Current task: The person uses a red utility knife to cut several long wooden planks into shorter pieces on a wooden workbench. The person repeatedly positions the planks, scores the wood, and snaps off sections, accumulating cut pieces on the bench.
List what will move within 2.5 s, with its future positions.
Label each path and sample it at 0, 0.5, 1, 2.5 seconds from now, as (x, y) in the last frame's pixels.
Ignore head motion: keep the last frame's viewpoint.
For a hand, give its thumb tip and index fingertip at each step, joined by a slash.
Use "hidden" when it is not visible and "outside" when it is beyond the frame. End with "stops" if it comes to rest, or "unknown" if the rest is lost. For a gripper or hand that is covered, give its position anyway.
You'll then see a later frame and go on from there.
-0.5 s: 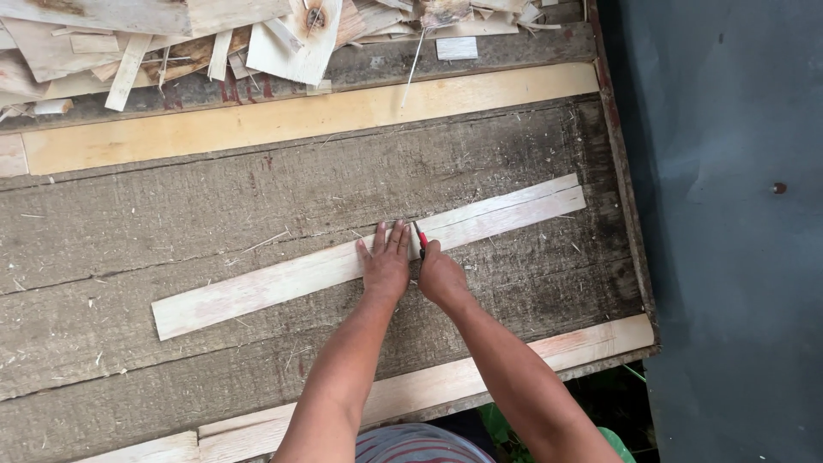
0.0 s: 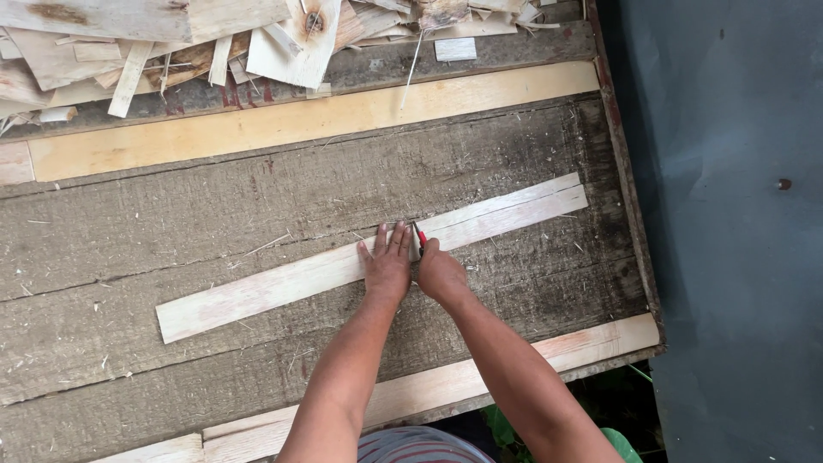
red utility knife: (422, 239) (424, 241) (427, 257) (427, 241)
right hand: (426, 264)/(427, 261) (429, 267)/(429, 261) (434, 290)/(436, 279) (431, 269)/(431, 263)

